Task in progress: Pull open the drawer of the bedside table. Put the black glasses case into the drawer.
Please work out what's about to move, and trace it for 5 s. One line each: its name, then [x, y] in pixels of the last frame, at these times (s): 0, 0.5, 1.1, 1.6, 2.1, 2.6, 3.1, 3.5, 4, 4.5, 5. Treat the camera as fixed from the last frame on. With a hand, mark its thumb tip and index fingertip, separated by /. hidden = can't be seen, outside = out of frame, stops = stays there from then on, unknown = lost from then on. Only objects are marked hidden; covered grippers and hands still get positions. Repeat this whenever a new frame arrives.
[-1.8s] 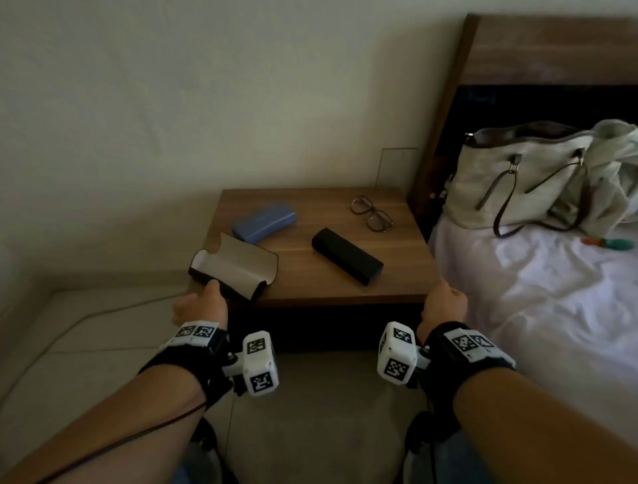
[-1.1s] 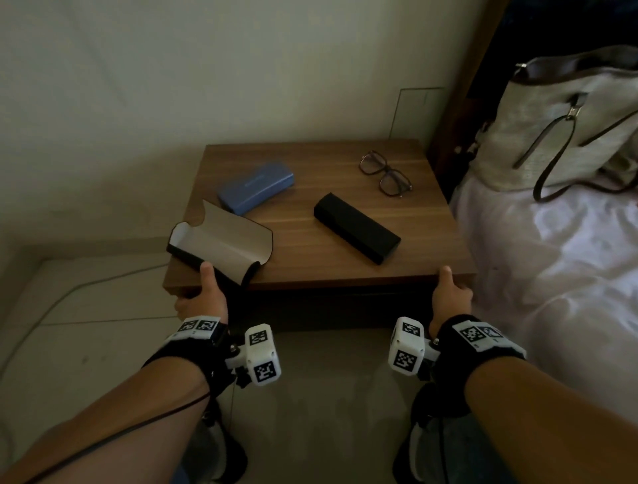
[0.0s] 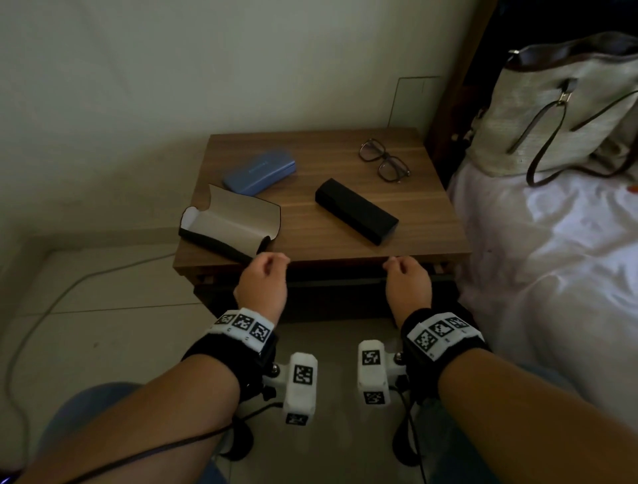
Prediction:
wooden drawer with black front: [327, 297] [329, 298] [331, 318] [331, 340] [330, 344] [341, 335] stops
black glasses case: [356, 212] [356, 212] [356, 212] [356, 212] [356, 212] [356, 212] [356, 212] [358, 210] [359, 227] [382, 260] [373, 301]
left hand: [281, 255]/[290, 259] [308, 268]/[306, 282] [307, 303]/[310, 313] [305, 331]/[312, 350] [305, 341]/[310, 362] [317, 318]/[314, 335] [332, 202]/[321, 199] [339, 193]/[312, 183] [343, 208]/[322, 202] [342, 228]/[331, 241] [340, 292]/[338, 296]
right hand: [393, 258]/[383, 266] [367, 270]/[367, 275] [362, 318]/[363, 322] [368, 351]/[368, 356] [372, 362]/[377, 368] [365, 319]/[371, 320] [375, 239]/[404, 211] [370, 238]/[393, 212] [376, 249]/[390, 227] [410, 244]/[408, 251] [401, 290]/[404, 291]

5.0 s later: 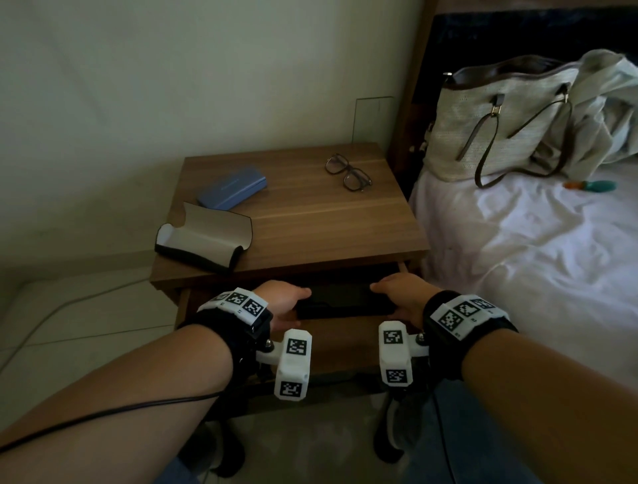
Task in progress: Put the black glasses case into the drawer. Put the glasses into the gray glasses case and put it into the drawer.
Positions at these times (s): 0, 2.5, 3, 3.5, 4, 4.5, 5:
black glasses case: [341, 299] [344, 331] [362, 366] [367, 367] stops
left hand: [310, 293]/[308, 296] [320, 303]/[315, 318] [331, 322]/[329, 348] [330, 316]/[329, 341] [300, 268]/[304, 287] [205, 213]/[212, 219] [166, 221]/[165, 235]
right hand: [366, 287]/[371, 289] [360, 305]/[355, 320] unknown

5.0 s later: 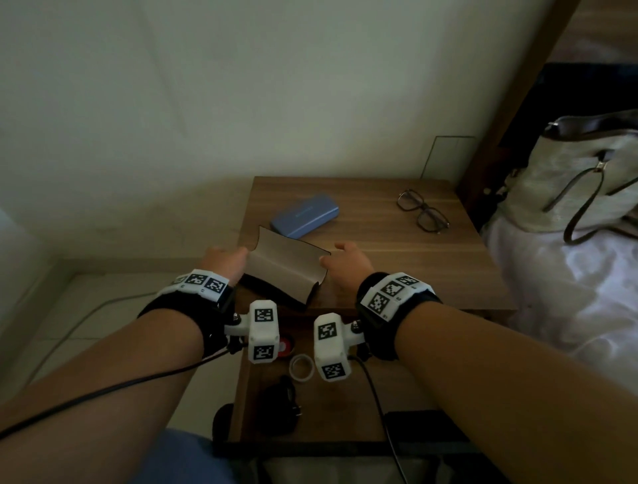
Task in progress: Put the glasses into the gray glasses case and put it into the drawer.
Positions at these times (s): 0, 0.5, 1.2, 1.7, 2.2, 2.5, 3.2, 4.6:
dark gray glasses case with pale-lined flap: [282, 267] [282, 270] [343, 243] [368, 240] [372, 237] [375, 238] [374, 240] [368, 274]
eyeglasses: [423, 211] [423, 211] [423, 211] [423, 211] [423, 211] [423, 211] [416, 215] [398, 262]
left hand: [246, 247]/[239, 258] [250, 261]/[245, 261] [339, 245]/[330, 251] [361, 241]/[345, 237] [362, 234]/[347, 231] [363, 234]/[355, 231] [369, 234]/[358, 231] [376, 275]/[356, 265]
right hand: [323, 257]/[336, 244] [318, 252]/[313, 257] [394, 240]/[389, 237] [417, 244]/[412, 241] [457, 221]/[448, 227] [435, 197]/[438, 201] [425, 208]/[427, 214] [406, 257]/[408, 259]

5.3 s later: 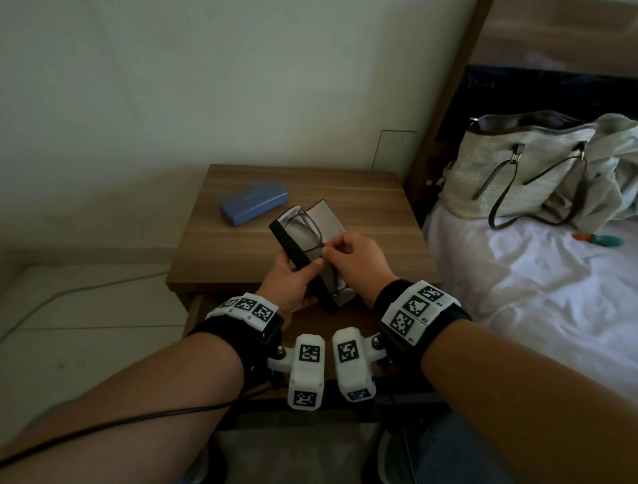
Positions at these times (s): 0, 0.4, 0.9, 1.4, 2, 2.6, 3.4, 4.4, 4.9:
dark gray glasses case with pale-lined flap: [311, 251] [315, 262] [308, 274] [301, 278] [304, 283] [304, 288] [299, 303] [325, 322] [336, 326]
eyeglasses: [317, 250] [312, 264] [302, 272] [298, 276] hidden hidden hidden hidden hidden
left hand: [322, 260]/[305, 245] [314, 266]/[304, 249] [300, 272]/[298, 259] [298, 275]/[293, 262] [303, 271]/[312, 270] [309, 278]/[316, 276] [276, 257]/[279, 270] [290, 309]/[293, 313] [318, 301]/[310, 324]
right hand: [324, 248]/[323, 246] [329, 242]/[325, 239] [348, 247]/[344, 258] [320, 279]/[322, 249] [299, 301]/[312, 249] [290, 317]/[305, 256] [314, 323]/[309, 275] [351, 305]/[353, 315] [360, 303]/[363, 312]

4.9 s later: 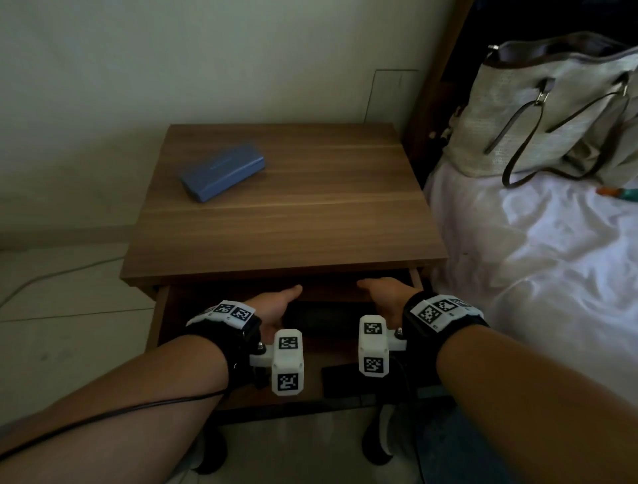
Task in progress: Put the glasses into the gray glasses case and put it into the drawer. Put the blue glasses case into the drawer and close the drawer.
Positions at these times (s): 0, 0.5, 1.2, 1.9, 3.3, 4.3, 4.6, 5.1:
dark gray glasses case with pale-lined flap: [327, 318] [336, 333] [352, 341] stops
blue glasses case: [222, 172] [222, 172] [222, 172] [222, 172] [225, 167] [252, 188] [279, 208] [316, 262]
left hand: [305, 287]/[299, 311] [309, 297]/[300, 320] [327, 300]/[320, 321] [321, 289]/[320, 311] [214, 163]/[187, 155] [236, 208]/[222, 181] [252, 230]/[248, 198] [279, 252]/[280, 259]
right hand: [354, 285]/[359, 292] [365, 300]/[367, 302] [367, 303]/[365, 293] [344, 285]/[350, 301] [261, 140]/[261, 159] [282, 164]/[292, 177] [315, 182]/[322, 204] [347, 243]/[357, 257]

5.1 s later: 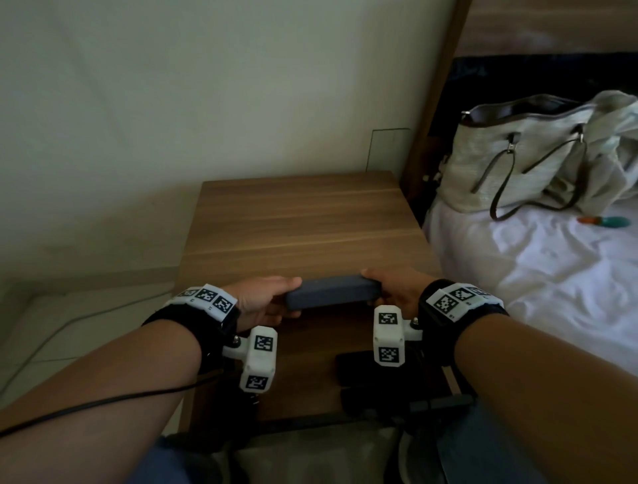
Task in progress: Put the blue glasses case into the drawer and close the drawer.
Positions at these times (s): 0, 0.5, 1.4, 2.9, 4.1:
wooden drawer with black front: [314, 369] [314, 369] [314, 369] [314, 369] [319, 351]
blue glasses case: [332, 291] [346, 332] [357, 325] [365, 349] [365, 349]
left hand: [302, 283]/[302, 290] [318, 323]/[305, 334] [335, 322]/[335, 335] [338, 349]/[339, 369] [317, 353]/[327, 377]
right hand: [358, 274]/[367, 285] [373, 320]/[376, 326] [385, 319]/[384, 318] [358, 339]/[353, 361] [349, 363]/[347, 382]

